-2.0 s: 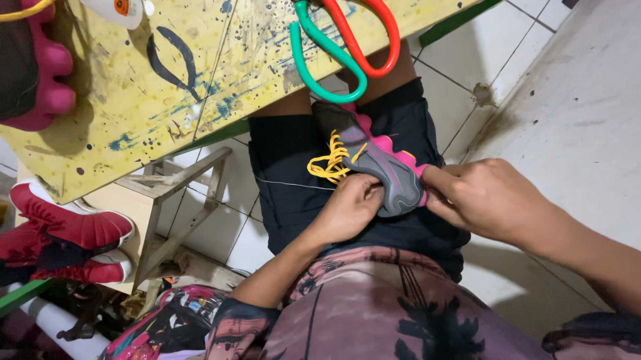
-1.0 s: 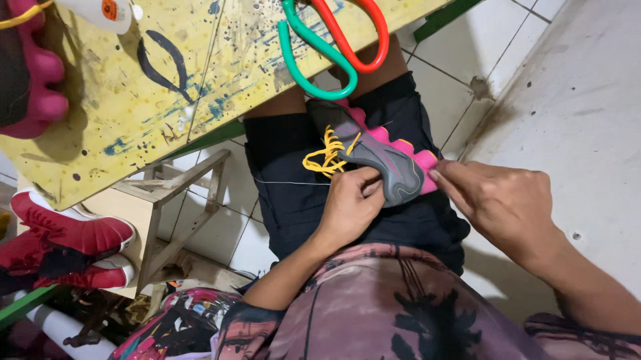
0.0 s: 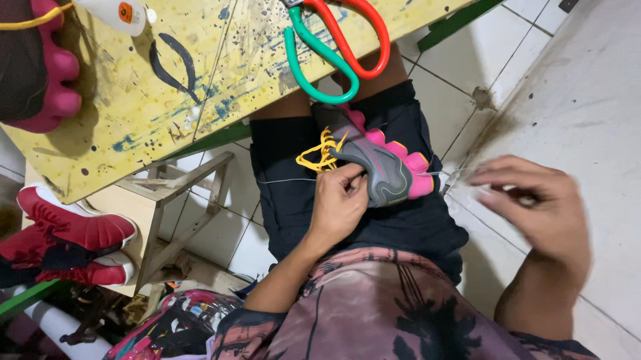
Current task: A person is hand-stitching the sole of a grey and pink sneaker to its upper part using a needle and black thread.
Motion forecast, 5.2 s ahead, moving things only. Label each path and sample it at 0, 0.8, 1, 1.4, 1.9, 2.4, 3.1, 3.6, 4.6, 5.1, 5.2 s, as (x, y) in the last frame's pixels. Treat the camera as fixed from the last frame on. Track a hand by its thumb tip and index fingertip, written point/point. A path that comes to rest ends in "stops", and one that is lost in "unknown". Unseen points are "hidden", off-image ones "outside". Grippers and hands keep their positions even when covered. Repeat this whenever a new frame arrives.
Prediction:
stitching awl with dark handle: (519, 194) (469, 192) (458, 191) (437, 191) (445, 196) hidden hidden (514, 157) (454, 218) stops
thin stitching thread: (288, 180) (289, 181) (286, 178) (286, 182) (311, 204) (289, 185) (286, 183) (290, 185) stops
left hand: (365, 180)/(349, 197) (361, 177)/(356, 194) (361, 177)/(357, 193) (347, 193)/(363, 188) (272, 208)/(272, 225) (383, 197)/(389, 184) (374, 194)/(370, 203) (388, 219)/(394, 199) (389, 218)/(392, 203) (392, 214)/(384, 209) (391, 214)/(385, 208)
right hand: (479, 193)/(471, 169) (446, 211)/(447, 199) (465, 169)/(457, 152) (401, 201)/(432, 185) (400, 195)/(437, 207) (400, 200)/(443, 219) (397, 203)/(444, 218) (490, 171)/(483, 148) (434, 210)/(418, 203) stops

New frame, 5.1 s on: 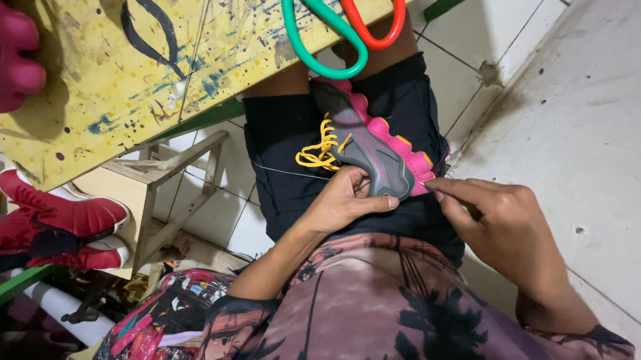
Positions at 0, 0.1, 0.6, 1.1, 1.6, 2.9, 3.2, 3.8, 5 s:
grey and pink sneaker with yellow laces: (372, 146) (371, 146) (371, 145) (371, 142) (378, 144) (377, 140) (382, 139) (387, 139) (389, 143)
stitching awl with dark handle: (467, 206) (468, 206) (466, 204) (446, 188) (456, 171) hidden hidden hidden (522, 192)
thin stitching thread: (288, 173) (287, 173) (288, 173) (290, 174) (273, 169) (289, 170) (292, 172) (296, 163) (297, 171)
left hand: (397, 201)/(389, 195) (397, 201)/(390, 194) (399, 200)/(392, 193) (401, 195)/(386, 196) (373, 188)/(368, 179) (414, 176)/(384, 191) (418, 174)/(412, 178) (422, 177)/(393, 185) (429, 191)/(384, 198)
right hand: (442, 197)/(431, 186) (441, 198)/(430, 187) (443, 197)/(430, 183) (433, 187)/(441, 188) (440, 174)/(446, 176) (465, 194)/(457, 182) (448, 174)/(466, 183) (492, 168)/(484, 174) (484, 191)/(484, 201)

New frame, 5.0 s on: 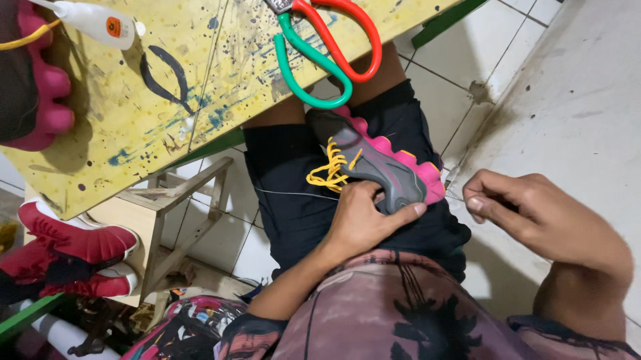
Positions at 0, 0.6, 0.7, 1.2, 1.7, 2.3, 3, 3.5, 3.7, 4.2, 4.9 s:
stitching awl with dark handle: (504, 203) (465, 183) (463, 179) (472, 191) (482, 204) (468, 202) (467, 200) (467, 198) (467, 198) (462, 188) (458, 201)
left hand: (419, 206)/(378, 215) (408, 199)/(381, 204) (404, 200)/(389, 192) (404, 196)/(390, 193) (406, 198)/(391, 196) (406, 196)/(394, 192) (404, 204)/(392, 197) (402, 199)/(394, 192) (403, 200)/(394, 192) (405, 203)/(395, 195) (401, 200)/(391, 194)
right hand: (469, 204)/(471, 213) (431, 176)/(427, 168) (431, 173)/(425, 167) (456, 187)/(454, 195) (451, 199)/(447, 187) (445, 179)/(440, 165) (432, 184)/(425, 182) (437, 175)/(433, 188) (436, 183)/(425, 167) (432, 178)/(429, 186) (451, 173)/(443, 154)

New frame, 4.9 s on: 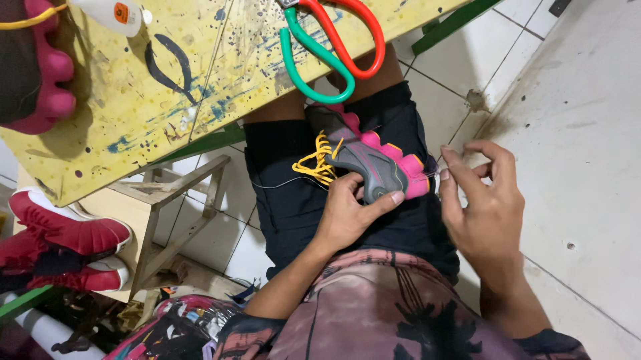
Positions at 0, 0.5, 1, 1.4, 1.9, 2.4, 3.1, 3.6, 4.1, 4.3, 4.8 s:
grey and pink sneaker with yellow laces: (368, 158) (367, 158) (371, 163) (373, 167) (349, 162) (365, 159) (371, 163) (366, 164) (375, 167) stops
stitching awl with dark handle: (456, 199) (452, 208) (483, 210) hidden hidden hidden hidden hidden hidden hidden hidden
thin stitching thread: (285, 183) (286, 183) (287, 189) (278, 193) (272, 194) (274, 190) (279, 190) (282, 190) (289, 191) stops
left hand: (400, 196)/(390, 190) (399, 201)/(389, 186) (377, 189)/(379, 193) (372, 183)/(381, 195) (314, 179)/(339, 166) (352, 178)/(365, 189) (380, 195)/(362, 219) (281, 201)/(290, 219) (385, 203)/(390, 183) (383, 206)/(386, 186) (384, 209)/(387, 194)
right hand: (451, 170)/(443, 152) (444, 187)/(433, 159) (453, 191)/(444, 199) (447, 199)/(457, 204) (463, 182)/(474, 180) (461, 156)/(463, 147) (399, 208)/(447, 174) (405, 186)/(456, 212) (405, 200)/(446, 228) (400, 205)/(439, 228) (402, 205)/(432, 227)

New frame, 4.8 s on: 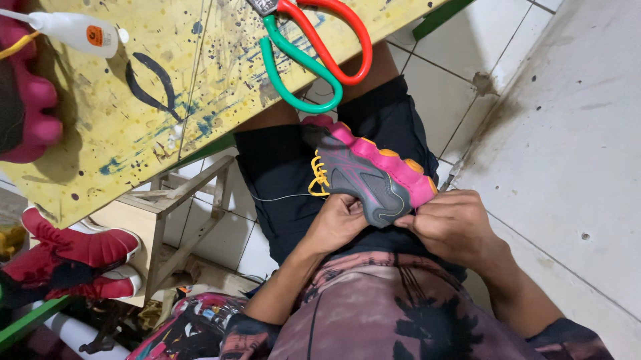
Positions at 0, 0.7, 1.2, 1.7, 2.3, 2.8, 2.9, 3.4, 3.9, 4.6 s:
stitching awl with dark handle: hidden hidden (462, 185) (477, 234) (455, 212) (470, 213) hidden hidden hidden hidden
left hand: (385, 212)/(387, 195) (388, 200)/(391, 191) (389, 223)/(394, 205) (389, 218)/(394, 200) (390, 218)/(396, 198) (399, 217)/(401, 200) (400, 217)/(401, 202) (402, 208)/(398, 211) (403, 206)/(385, 217) (365, 204)/(365, 198)
right hand: (399, 213)/(432, 233) (399, 209)/(436, 230) (474, 145)/(498, 143) (456, 210)/(438, 198) (453, 211)/(427, 199) (454, 215)/(430, 199) (452, 216)/(436, 204) (449, 204)/(435, 197) (448, 202)/(429, 191) (463, 184)/(453, 183)

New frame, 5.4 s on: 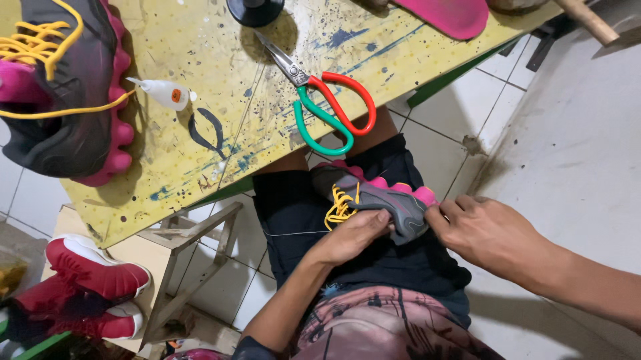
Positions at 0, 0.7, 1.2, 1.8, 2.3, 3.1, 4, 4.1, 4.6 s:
stitching awl with dark handle: hidden hidden hidden hidden (492, 207) (475, 207) (464, 213) (477, 215) hidden
left hand: (385, 213)/(399, 225) (410, 238)/(410, 238) (407, 230)/(412, 224) (404, 211)/(387, 225) (407, 219)/(379, 227) (395, 224)/(387, 215) (377, 232)/(383, 232) (382, 232)/(389, 231) (386, 223)/(366, 236)
right hand: (457, 220)/(441, 212) (457, 230)/(438, 219) (462, 224)/(436, 210) (506, 178)/(493, 168) (466, 192)/(458, 203) (445, 198)/(439, 189) (439, 204)/(436, 212) (450, 202)/(447, 215) (476, 229)/(487, 229)

